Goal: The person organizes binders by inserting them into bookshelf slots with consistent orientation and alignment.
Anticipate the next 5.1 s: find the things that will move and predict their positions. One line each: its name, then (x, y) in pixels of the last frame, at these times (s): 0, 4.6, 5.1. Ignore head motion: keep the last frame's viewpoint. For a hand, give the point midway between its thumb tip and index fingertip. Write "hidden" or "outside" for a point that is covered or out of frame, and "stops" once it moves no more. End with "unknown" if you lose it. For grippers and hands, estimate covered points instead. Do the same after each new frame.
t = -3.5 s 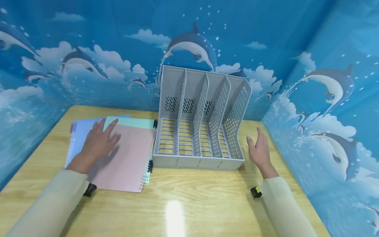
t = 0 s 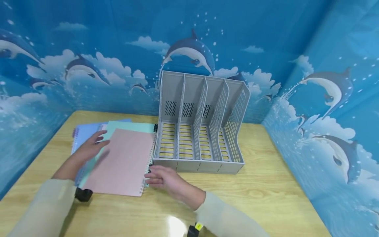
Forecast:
pink spiral notebook: (121, 162) (140, 152) (151, 148)
left hand: (107, 135) (116, 147) (127, 141)
right hand: (150, 169) (163, 164) (172, 161)

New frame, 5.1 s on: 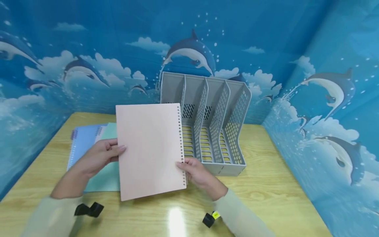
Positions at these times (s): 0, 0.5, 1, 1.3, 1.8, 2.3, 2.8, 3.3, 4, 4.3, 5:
pink spiral notebook: (151, 151) (160, 150) (169, 154) (173, 156) (179, 156) (189, 151) (206, 139) (207, 137) (218, 126) (227, 119) (250, 109)
left hand: (127, 144) (137, 143) (147, 144) (152, 145) (157, 146) (144, 134) (156, 142) (159, 142) stops
right hand: (173, 164) (180, 164) (187, 158) (190, 158) (195, 158) (204, 155) (221, 146) (222, 144) (229, 139) (236, 136) (250, 131)

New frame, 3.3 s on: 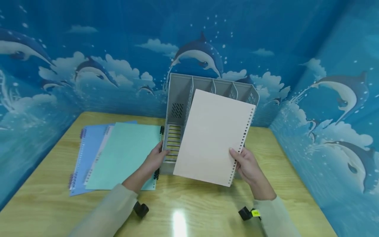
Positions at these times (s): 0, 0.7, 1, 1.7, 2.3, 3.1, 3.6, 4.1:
pink spiral notebook: (214, 138) (225, 128) (235, 121) (258, 111) (281, 110) (291, 110) (269, 112) (261, 117)
right hand: (229, 146) (237, 141) (243, 138) (258, 133) (274, 134) (279, 133) (262, 132) (255, 134)

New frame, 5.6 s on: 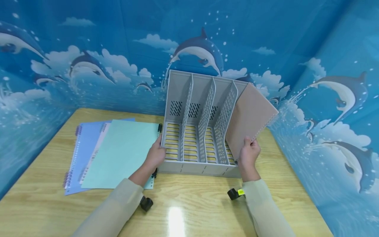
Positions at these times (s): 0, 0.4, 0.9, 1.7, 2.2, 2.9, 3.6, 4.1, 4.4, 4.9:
left hand: (162, 140) (162, 140) (162, 139) (162, 139) (162, 139) (162, 138) (157, 132) (151, 131) (144, 126) (138, 122)
right hand: (247, 135) (245, 136) (245, 135) (246, 133) (253, 131) (265, 135) (269, 140) (267, 143) (249, 146) (213, 156)

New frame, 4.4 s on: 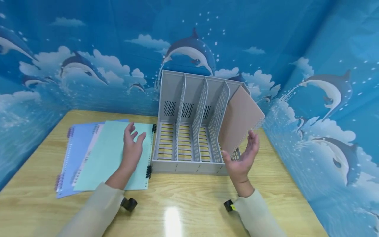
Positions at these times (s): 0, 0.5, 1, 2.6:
left hand: (137, 126) (132, 123) (130, 122) (99, 126)
right hand: (240, 143) (206, 154) (183, 168) (162, 176)

